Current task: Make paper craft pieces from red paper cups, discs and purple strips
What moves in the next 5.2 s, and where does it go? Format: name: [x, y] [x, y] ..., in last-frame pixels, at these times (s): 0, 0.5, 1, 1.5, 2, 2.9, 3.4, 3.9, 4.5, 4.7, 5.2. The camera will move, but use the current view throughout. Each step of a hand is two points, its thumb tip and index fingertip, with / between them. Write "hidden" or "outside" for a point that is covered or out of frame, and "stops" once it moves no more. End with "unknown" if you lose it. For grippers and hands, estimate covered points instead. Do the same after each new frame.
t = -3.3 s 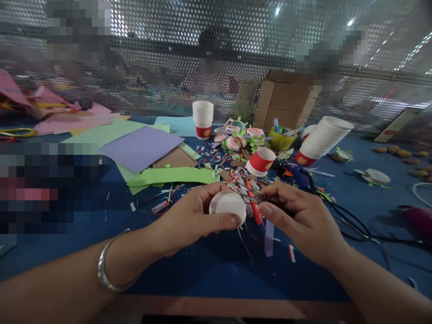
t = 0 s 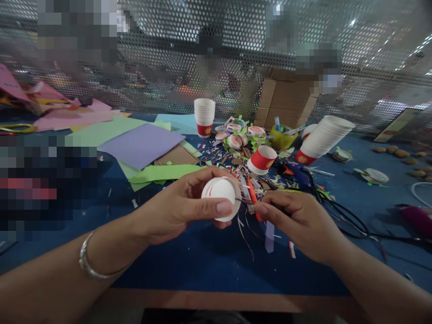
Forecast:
white paper cup bottom disc: [209, 193] [211, 196] [212, 198] [213, 201] hidden hidden hidden hidden hidden hidden hidden
left hand: [239, 205]/[238, 188] [237, 200]/[233, 186] [230, 207]/[226, 198] [237, 237]/[239, 192] [235, 220]/[238, 180] [234, 216]/[239, 175] [227, 214]/[239, 180] [227, 213]/[239, 180] [231, 213]/[233, 182] [224, 216]/[237, 183] [221, 223]/[240, 190]
right hand: [253, 204]/[267, 226] [251, 203]/[258, 210] [248, 207]/[253, 213] [252, 204]/[259, 215] [253, 202]/[261, 213] [254, 203]/[262, 213] [253, 203]/[262, 215] [254, 203]/[269, 219] [254, 203]/[261, 213] [255, 201]/[259, 210] [254, 202]/[266, 219]

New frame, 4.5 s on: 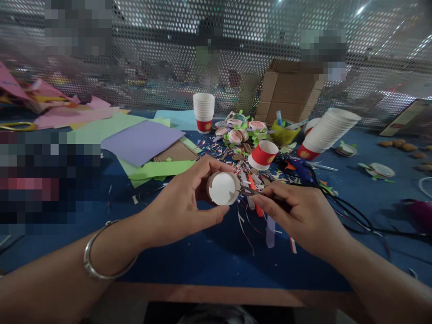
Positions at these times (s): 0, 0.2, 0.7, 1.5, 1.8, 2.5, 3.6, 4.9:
white paper cup bottom disc: [223, 188] [223, 191] [225, 199] [228, 195] [230, 195] [233, 210] [237, 217] [236, 215]
small metal snips: [255, 193] [256, 192] [254, 193] [266, 190] [267, 190] [255, 198] [255, 203] [257, 193]
left hand: [230, 209]/[233, 176] [223, 211]/[236, 178] [221, 218]/[240, 185] [231, 219]/[236, 182] [237, 217]/[238, 182] [246, 214]/[240, 198] [249, 217]/[240, 208] [254, 220]/[243, 207]
right hand: [253, 198]/[261, 208] [255, 196]/[260, 206] [254, 197]/[266, 215] [262, 192]/[278, 214] [255, 191]/[262, 200] [247, 206]/[246, 210] [250, 212]/[250, 211] [250, 204]/[254, 207]

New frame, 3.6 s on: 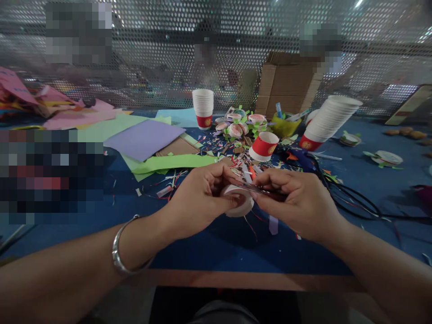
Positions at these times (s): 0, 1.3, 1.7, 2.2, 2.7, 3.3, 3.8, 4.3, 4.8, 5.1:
white paper cup bottom disc: [237, 201] [237, 199] [232, 184] [234, 188] [237, 196] [235, 194] [235, 201] [235, 201] [236, 205] [229, 186]
small metal snips: [254, 187] [256, 176] [251, 177] [251, 182] [253, 186] [252, 184] [250, 189] [252, 187] [260, 177] [263, 173]
left hand: [249, 201]/[240, 191] [254, 203]/[244, 192] [246, 183]/[227, 179] [247, 190]/[228, 185] [251, 195]/[228, 190] [252, 196]/[229, 189] [252, 204]/[230, 194] [250, 204]/[230, 194] [251, 207]/[231, 194] [244, 185]/[226, 179]
right hand: [250, 196]/[251, 196] [250, 187]/[254, 191] [252, 182]/[251, 183] [250, 189]/[253, 189] [252, 193]/[256, 198] [250, 191]/[259, 199] [249, 194]/[256, 203] [250, 192]/[259, 204] [255, 182]/[268, 200] [258, 173]/[265, 189]

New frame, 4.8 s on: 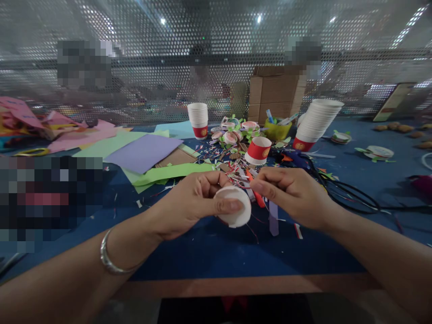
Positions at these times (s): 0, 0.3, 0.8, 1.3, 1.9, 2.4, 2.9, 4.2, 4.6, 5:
white paper cup bottom disc: [232, 206] [226, 189] [216, 184] [224, 189] [221, 185] [226, 191] [226, 192] [227, 195] [227, 196] [235, 208]
left hand: [246, 207]/[227, 197] [239, 186]/[222, 183] [229, 185]/[222, 182] [245, 191]/[232, 184] [240, 184]/[229, 180] [248, 193]/[231, 185] [247, 190]/[239, 187] [248, 196]/[238, 189] [247, 198]/[242, 192] [259, 214]/[245, 202]
right hand: [249, 183]/[264, 201] [251, 175]/[261, 190] [248, 188]/[258, 193] [246, 185]/[255, 193] [247, 181]/[256, 189] [247, 185]/[253, 194] [249, 184]/[255, 194] [251, 185]/[258, 194] [252, 178]/[263, 196] [240, 195]/[245, 193]

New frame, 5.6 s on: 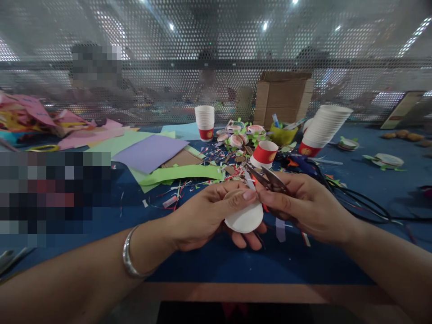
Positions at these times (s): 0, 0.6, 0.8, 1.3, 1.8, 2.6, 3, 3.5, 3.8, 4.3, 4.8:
white paper cup bottom disc: [244, 212] [238, 204] [238, 205] [232, 201] [241, 201] [241, 216] stops
white paper cup bottom disc: hidden hidden hidden hidden hidden [223, 175] [226, 181] [227, 187] [228, 187] [228, 180] [232, 191]
small metal snips: [267, 179] [270, 184] [256, 188] [266, 190] [261, 187] stops
left hand: [260, 190]/[258, 209] [256, 184]/[249, 202] [258, 188]/[250, 206] [252, 186]/[241, 191] [258, 224]/[251, 194] [237, 193]/[231, 162] [235, 195]/[236, 165] [233, 196]/[240, 172] [236, 200]/[240, 173] [242, 202]/[238, 166] [245, 209]/[247, 173]
right hand: [256, 200]/[256, 202] [254, 190]/[256, 194] [252, 198]/[250, 199] [257, 200]/[261, 206] [249, 192]/[251, 188] [251, 191]/[255, 193] [251, 185]/[259, 193] [251, 186]/[263, 200] [252, 187]/[266, 202] stops

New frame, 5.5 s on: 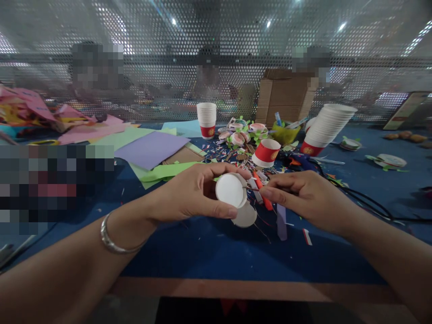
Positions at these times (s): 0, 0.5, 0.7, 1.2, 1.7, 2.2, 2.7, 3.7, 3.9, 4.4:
white paper cup bottom disc: [231, 191] [231, 180] [230, 175] [231, 188] [231, 189] [241, 196] [240, 195] [229, 195] [240, 191] [242, 186]
small metal snips: [265, 188] [268, 179] [268, 180] [259, 180] [259, 181] [260, 183] [261, 182] [268, 170] [265, 173] [264, 174]
left hand: [241, 215]/[250, 179] [241, 207]/[246, 169] [245, 193]/[239, 161] [247, 185]/[227, 172] [246, 185]/[225, 175] [251, 183]/[234, 178] [251, 184]/[234, 176] [248, 195]/[235, 172] [251, 202]/[241, 177] [248, 187]/[241, 178]
right hand: [258, 190]/[271, 208] [263, 180]/[273, 197] [263, 178]/[270, 191] [256, 185]/[264, 191] [255, 187]/[262, 195] [256, 188]/[263, 196] [258, 187]/[266, 198] [258, 179]/[263, 187] [256, 180]/[257, 182] [252, 184]/[257, 189]

